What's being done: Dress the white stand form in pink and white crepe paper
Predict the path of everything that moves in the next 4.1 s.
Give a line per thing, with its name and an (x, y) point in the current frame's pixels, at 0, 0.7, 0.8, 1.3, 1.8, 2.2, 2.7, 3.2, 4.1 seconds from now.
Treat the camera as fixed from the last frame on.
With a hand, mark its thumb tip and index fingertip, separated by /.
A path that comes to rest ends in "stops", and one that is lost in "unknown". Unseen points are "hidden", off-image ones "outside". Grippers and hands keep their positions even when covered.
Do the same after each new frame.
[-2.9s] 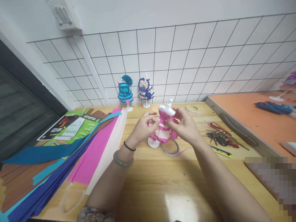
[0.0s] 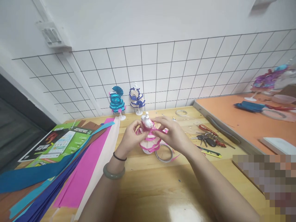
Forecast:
white dress form with pink and white tiered skirt: (149, 135) (146, 141) stops
pink and white crepe paper strip: (160, 134) (161, 142) (160, 141) (155, 140) (153, 140) (152, 138) stops
right hand: (155, 131)/(149, 121) (154, 135)/(157, 140) (155, 137)/(158, 141) (152, 136)/(154, 138) (153, 137)/(151, 141) (153, 135)/(153, 137) stops

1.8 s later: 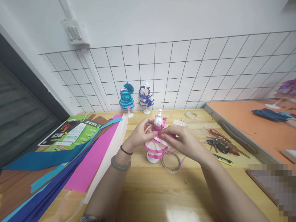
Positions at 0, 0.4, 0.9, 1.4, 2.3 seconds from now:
right hand: (163, 135)/(160, 139) (163, 133)/(163, 136) stops

